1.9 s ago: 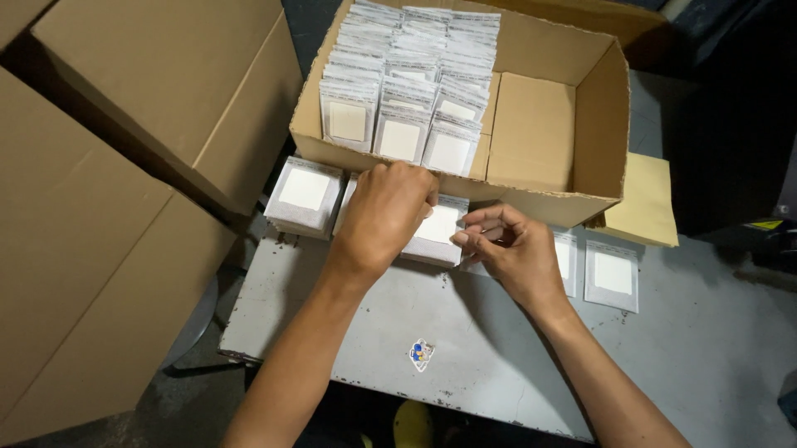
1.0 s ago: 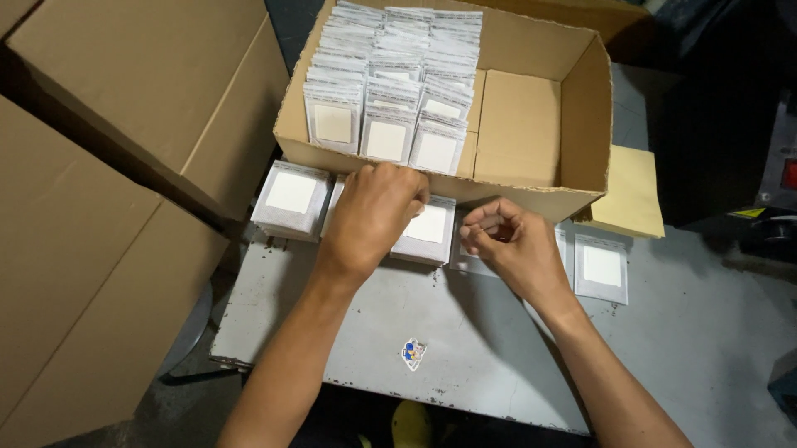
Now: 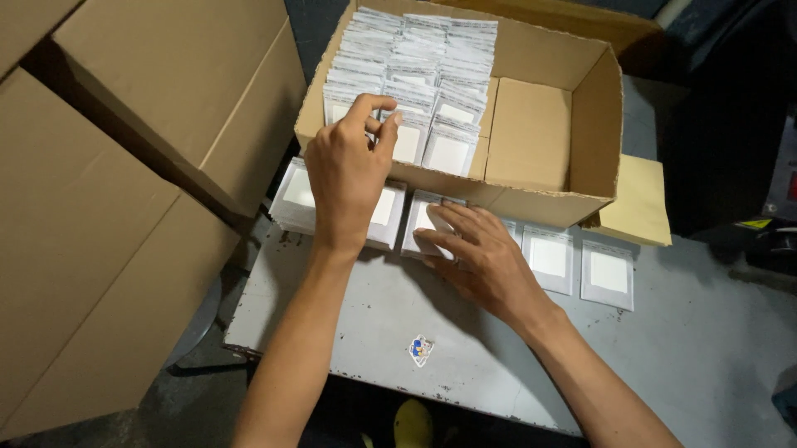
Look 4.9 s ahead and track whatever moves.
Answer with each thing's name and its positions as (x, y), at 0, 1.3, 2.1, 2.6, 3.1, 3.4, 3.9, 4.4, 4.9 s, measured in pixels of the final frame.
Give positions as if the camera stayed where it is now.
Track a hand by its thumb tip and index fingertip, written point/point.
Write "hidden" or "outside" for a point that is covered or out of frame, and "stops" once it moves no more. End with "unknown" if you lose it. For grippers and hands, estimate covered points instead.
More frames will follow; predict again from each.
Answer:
clear packet with white square patch: (405, 142) (405, 142) (405, 142) (402, 140) (391, 92) (452, 126) (493, 199) (499, 221) (500, 196)
left hand: (391, 116)/(391, 110) (322, 115)/(329, 76) (299, 117)/(309, 77) (301, 122)/(308, 80) (310, 85)/(308, 69) (400, 140)/(397, 144) (478, 203)/(460, 192) (483, 181)/(479, 201) (495, 179)/(496, 163)
right hand: (428, 259)/(417, 237) (454, 206)/(455, 182) (390, 153)/(398, 113) (356, 120)/(373, 116) (384, 86)/(392, 78) (459, 124)/(465, 119) (525, 174)/(514, 184) (520, 188)/(516, 193) (506, 202)/(507, 209)

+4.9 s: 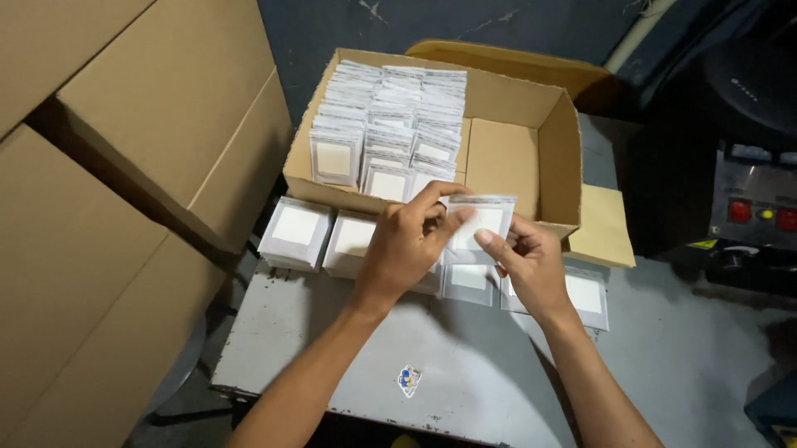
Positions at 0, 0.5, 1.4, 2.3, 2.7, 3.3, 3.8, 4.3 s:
clear packet with white square patch: (478, 228) (485, 199) (491, 222) (490, 220) (488, 225) (487, 209) (483, 211) (478, 203)
left hand: (469, 214)/(469, 200) (475, 237)/(457, 181) (480, 231)/(471, 233) (481, 236)/(471, 230) (466, 209)/(465, 231) (471, 226)/(461, 198) (475, 245)/(466, 205) (471, 229)/(460, 194)
right hand: (481, 234)/(483, 240) (485, 223)/(481, 218) (513, 213)/(509, 221) (496, 221)/(500, 232) (501, 216)/(498, 229) (488, 226)/(494, 217) (494, 223)/(500, 211) (492, 224)/(502, 205)

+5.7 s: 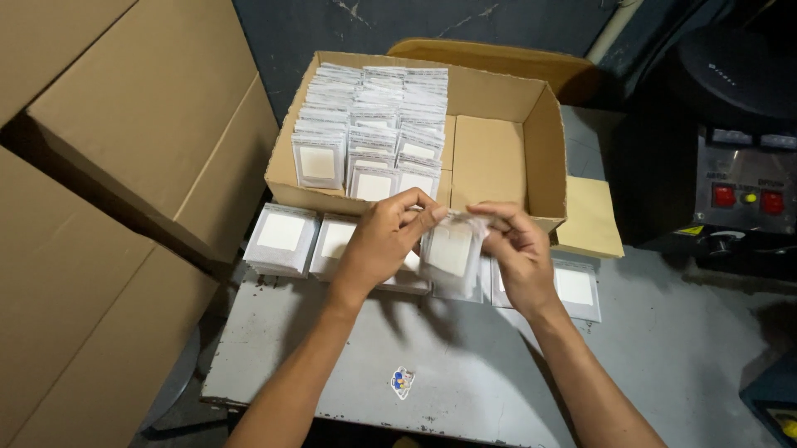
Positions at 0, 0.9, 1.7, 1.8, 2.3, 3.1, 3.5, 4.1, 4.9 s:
clear packet with white square patch: (452, 250) (464, 244) (454, 240) (456, 239) (463, 205) (463, 193) (454, 195) (443, 210) (451, 246)
left hand: (440, 210)/(441, 221) (466, 236)/(453, 231) (444, 223)/(435, 214) (442, 220)/(438, 219) (456, 244)/(447, 205) (442, 230)/(432, 182) (439, 209)/(431, 215) (442, 232)/(426, 171) (448, 226)/(444, 214)
right hand: (481, 230)/(474, 205) (465, 237)/(469, 235) (486, 213)/(481, 218) (492, 209)/(484, 216) (467, 217)/(467, 212) (460, 226)/(472, 198) (460, 226)/(467, 203) (477, 218)/(489, 186) (467, 220)/(487, 191)

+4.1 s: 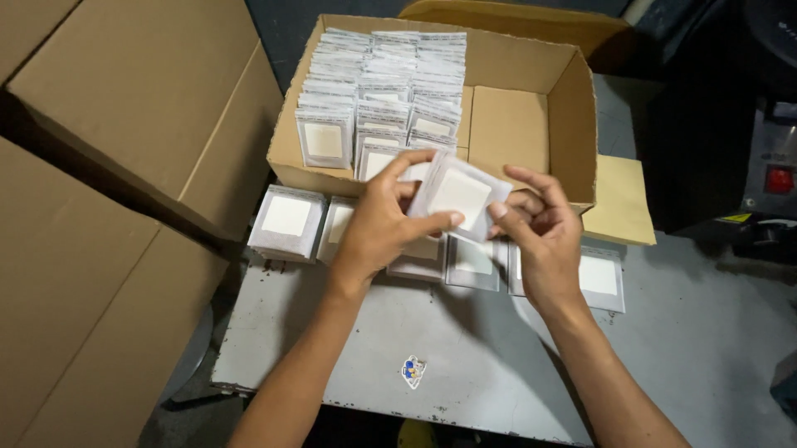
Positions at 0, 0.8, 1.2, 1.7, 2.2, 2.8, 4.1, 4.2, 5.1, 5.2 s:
clear packet with white square patch: (458, 198) (467, 237) (471, 240) (461, 238) (459, 228) (461, 222) (479, 204) (476, 203) (462, 188) (463, 187)
left hand: (457, 224)/(440, 155) (464, 217)/(459, 202) (463, 210)/(461, 212) (456, 199)/(456, 206) (451, 197)/(447, 192) (457, 214)/(448, 184) (445, 203)/(457, 191) (448, 196)/(456, 195) (453, 218)/(431, 158) (451, 225)/(433, 160)
right hand: (496, 207)/(510, 170) (484, 209)/(508, 176) (486, 208)/(506, 173) (487, 208)/(506, 174) (485, 210)/(504, 174) (478, 218)/(502, 171) (547, 206)/(517, 170) (524, 208)/(507, 170) (477, 218)/(505, 167) (475, 220)/(503, 167)

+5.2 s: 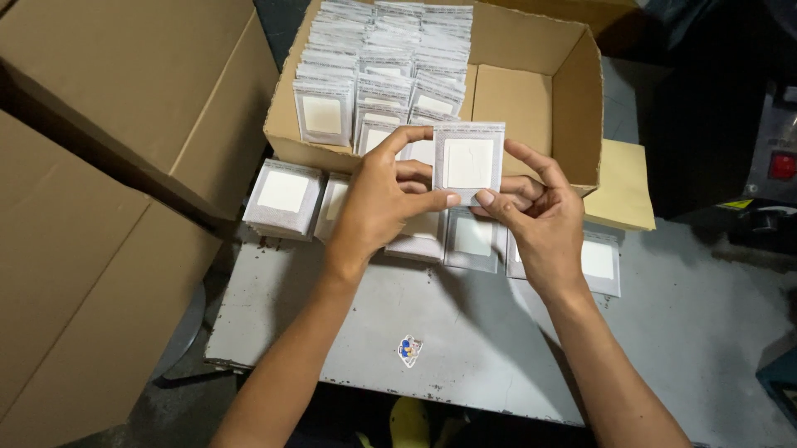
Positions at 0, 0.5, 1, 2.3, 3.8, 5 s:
clear packet with white square patch: (468, 163) (464, 182) (425, 221) (421, 224) stops
left hand: (456, 201)/(438, 134) (448, 178)/(440, 136) (424, 142)/(412, 127) (417, 183)/(411, 188) (422, 185)/(412, 190) (422, 189)/(410, 194)
right hand: (480, 197)/(510, 144) (486, 191)/(514, 144) (447, 227)/(466, 193) (449, 220)/(463, 214) (422, 257)/(416, 230) (412, 253)/(416, 229)

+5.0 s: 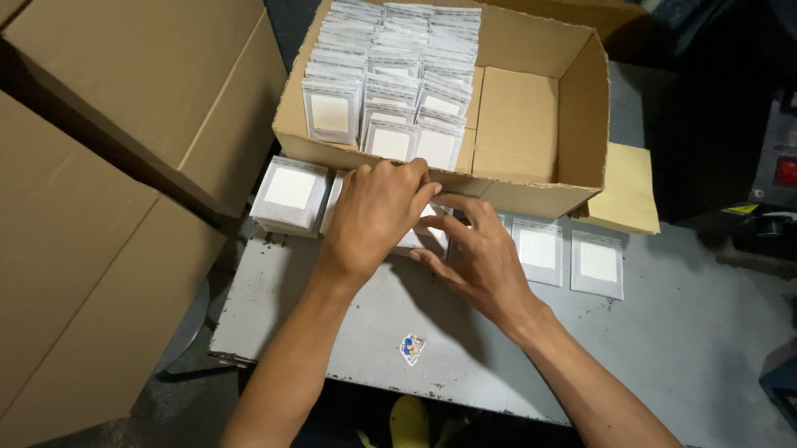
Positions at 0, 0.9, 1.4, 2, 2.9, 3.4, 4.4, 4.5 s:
clear packet with white square patch: (390, 144) (390, 144) (390, 144) (390, 144) (390, 144) (383, 141) (486, 195) (485, 193)
left hand: (427, 187)/(415, 193) (306, 99)/(312, 95) (283, 128)/(305, 104) (280, 130)/(293, 100) (278, 129)/(287, 98) (279, 129)/(288, 100) (468, 176)/(458, 176) (467, 174)/(459, 173)
right hand: (416, 250)/(420, 227) (524, 173)/(525, 168) (506, 179)/(509, 193) (467, 168)/(476, 153) (393, 161)/(411, 132) (402, 130)/(402, 124) (509, 180)/(516, 159) (486, 192)/(497, 177)

